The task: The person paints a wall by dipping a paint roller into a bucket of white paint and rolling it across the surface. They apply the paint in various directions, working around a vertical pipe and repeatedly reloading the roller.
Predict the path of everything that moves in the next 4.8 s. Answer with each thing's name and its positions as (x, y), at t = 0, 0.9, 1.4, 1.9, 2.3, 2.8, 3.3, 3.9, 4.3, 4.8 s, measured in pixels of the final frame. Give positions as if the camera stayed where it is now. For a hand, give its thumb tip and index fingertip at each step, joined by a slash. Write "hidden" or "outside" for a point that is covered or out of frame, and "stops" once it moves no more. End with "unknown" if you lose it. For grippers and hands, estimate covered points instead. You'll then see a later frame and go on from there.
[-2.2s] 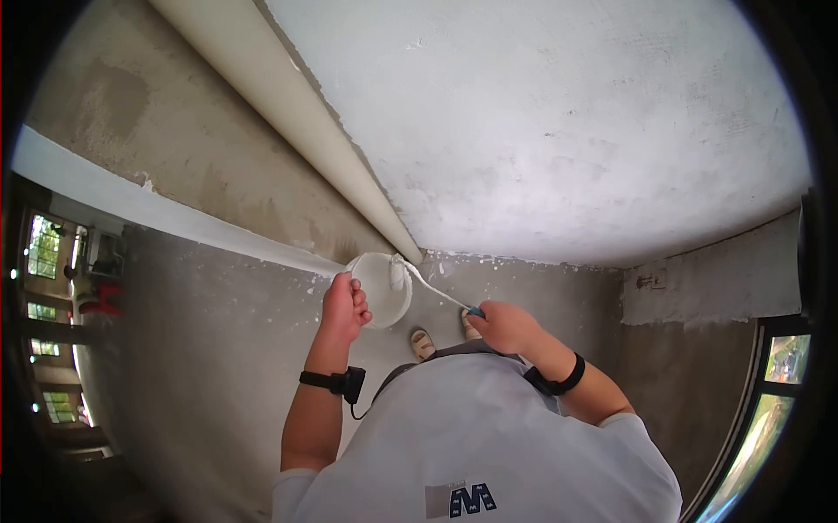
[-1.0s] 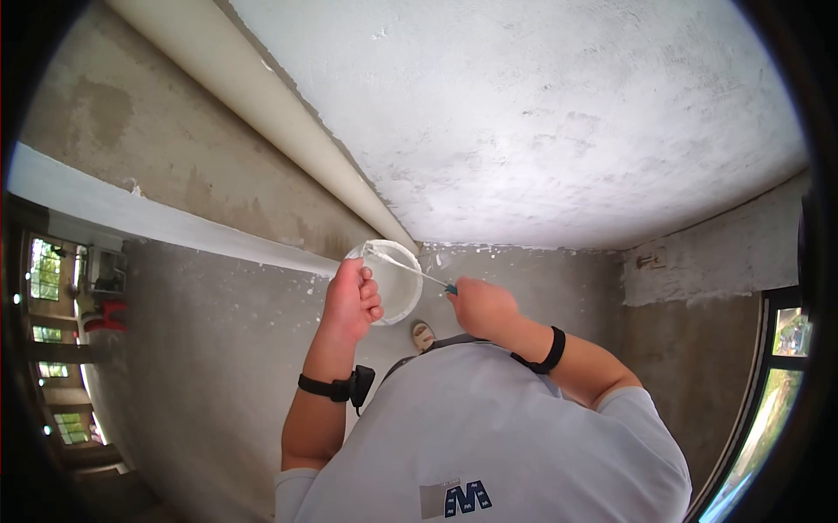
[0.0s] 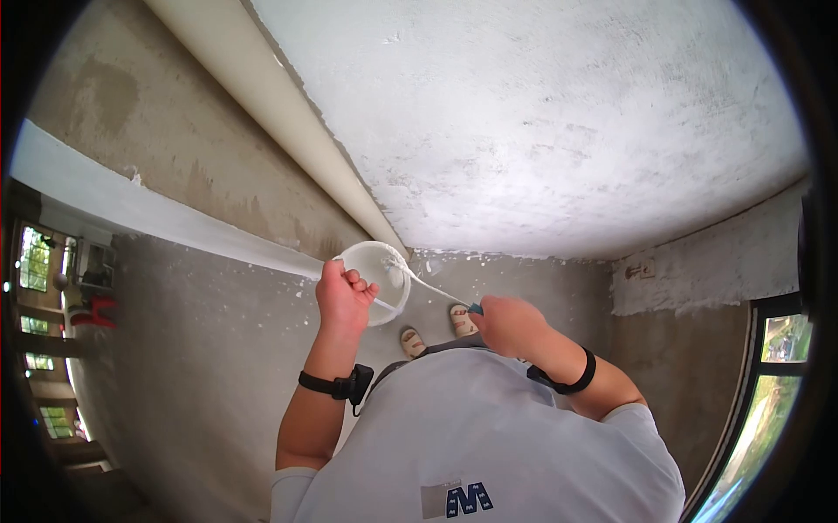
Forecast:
white plastic paint bucket: (373, 282) (368, 292) (361, 296) (367, 295) (375, 293) (395, 297) (403, 298) (407, 299) stops
paint roller with blue handle: (431, 286) (415, 281) (404, 285) (420, 298) (422, 297) (418, 304) (430, 301) (426, 298) (427, 306) (434, 305)
left hand: (346, 261)/(345, 272) (343, 271)/(343, 283) (344, 271)/(345, 285) (344, 270)/(347, 285) (351, 270)/(359, 283) (380, 287)/(385, 297) (385, 284)/(389, 295) (400, 295)/(404, 305) (389, 301)/(394, 310) (398, 307)/(398, 316)
right hand: (479, 316)/(494, 318) (458, 310)/(471, 309) (454, 314)/(464, 314) (477, 323)/(484, 326) (458, 318)/(472, 329) (444, 314)/(460, 330) (455, 315)/(467, 330) (466, 316)/(461, 326) (467, 327)/(468, 334) (470, 329)/(469, 339)

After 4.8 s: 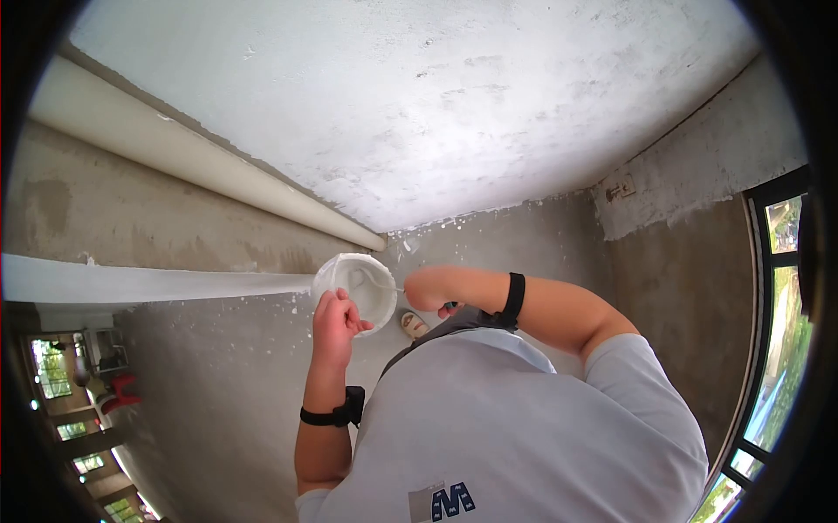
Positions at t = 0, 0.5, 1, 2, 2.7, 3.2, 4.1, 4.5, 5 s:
white plastic paint bucket: (356, 294) (357, 299) (349, 291) (360, 276) (349, 268) (345, 280) (340, 288) (344, 287) (329, 292)
paint roller with blue handle: (386, 288) (376, 295) (377, 284) (381, 278) (367, 269) (364, 277) (367, 271) (362, 274) (370, 276)
left hand: (347, 300)/(349, 308) (343, 304)/(348, 309) (328, 299)/(331, 304) (337, 285)/(345, 283) (329, 283)/(333, 280) (318, 285)/(325, 285) (317, 286)/(325, 288) (322, 286)/(332, 291) (315, 284)/(322, 287)
right hand: (431, 301)/(433, 312) (413, 303)/(430, 312) (414, 295)/(434, 305) (405, 284)/(424, 299) (391, 279)/(416, 296) (391, 286)/(409, 302) (406, 285)/(423, 287) (402, 289)/(419, 289) (409, 292)/(426, 294)

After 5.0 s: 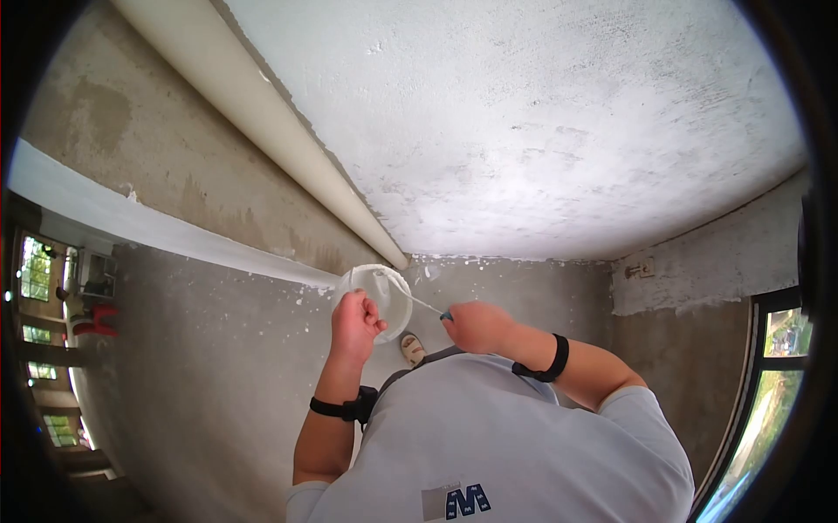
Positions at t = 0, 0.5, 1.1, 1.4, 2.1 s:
white plastic paint bucket: (375, 303) (375, 298) (360, 304) (354, 301) (333, 332)
paint roller with blue handle: (415, 298) (403, 292) (402, 286) (408, 269) outside
left hand: (363, 292)/(368, 297) (359, 290)/(365, 294) (344, 286)/(351, 289) (335, 283)/(343, 287) (321, 319)/(320, 325)
right hand: (450, 323)/(462, 328) (441, 319)/(453, 322) (444, 318)/(455, 318) (448, 314)/(459, 314) (539, 65)/(543, 110)

